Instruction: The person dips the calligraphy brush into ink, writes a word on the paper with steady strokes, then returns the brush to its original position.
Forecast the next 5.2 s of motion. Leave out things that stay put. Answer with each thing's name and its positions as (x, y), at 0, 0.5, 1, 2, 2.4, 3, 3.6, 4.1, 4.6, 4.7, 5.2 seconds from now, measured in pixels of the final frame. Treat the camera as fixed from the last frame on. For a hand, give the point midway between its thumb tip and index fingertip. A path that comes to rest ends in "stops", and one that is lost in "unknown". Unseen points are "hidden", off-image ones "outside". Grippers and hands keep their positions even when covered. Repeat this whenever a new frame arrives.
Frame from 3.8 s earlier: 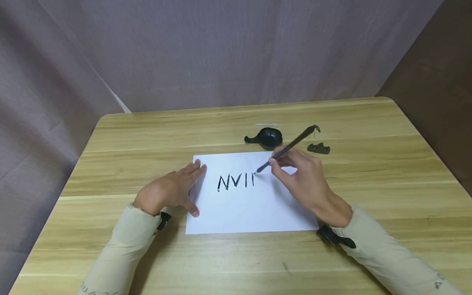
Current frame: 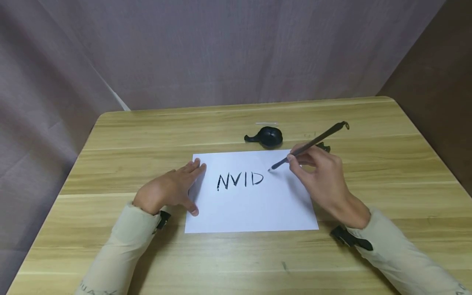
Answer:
dark wooden calligraphy brush: (307, 147) (305, 151) (310, 151) (317, 144) (315, 142) (310, 145) (303, 156) (311, 146) stops
right hand: (298, 156) (296, 162) (299, 162) (305, 155) (306, 153) (302, 155) (296, 166) (301, 157) (302, 154) (302, 155) (306, 161)

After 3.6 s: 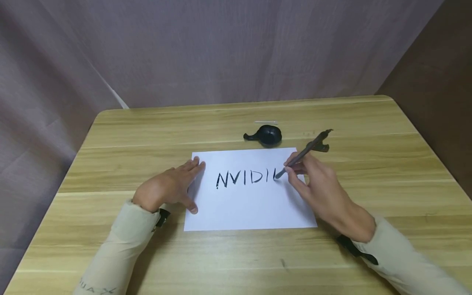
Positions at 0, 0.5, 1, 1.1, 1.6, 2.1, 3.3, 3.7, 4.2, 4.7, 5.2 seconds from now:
dark wooden calligraphy brush: (302, 155) (310, 145) (309, 143) (310, 143) (310, 146) (315, 140) (316, 138) (319, 137) (326, 136) (329, 136) (331, 147)
right hand: (295, 165) (300, 156) (301, 153) (301, 153) (305, 159) (306, 153) (306, 151) (310, 150) (316, 146) (320, 144) (322, 148)

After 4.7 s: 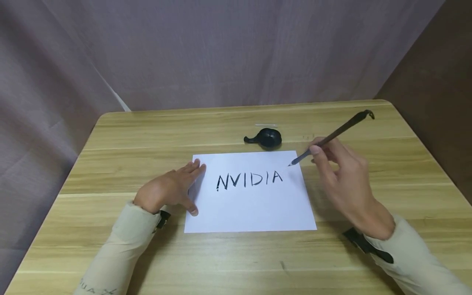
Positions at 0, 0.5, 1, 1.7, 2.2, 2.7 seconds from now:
dark wooden calligraphy brush: (328, 138) (330, 149) (320, 173) (311, 178) (312, 174) (314, 172)
right hand: (318, 146) (321, 150) (320, 167) (323, 173) stops

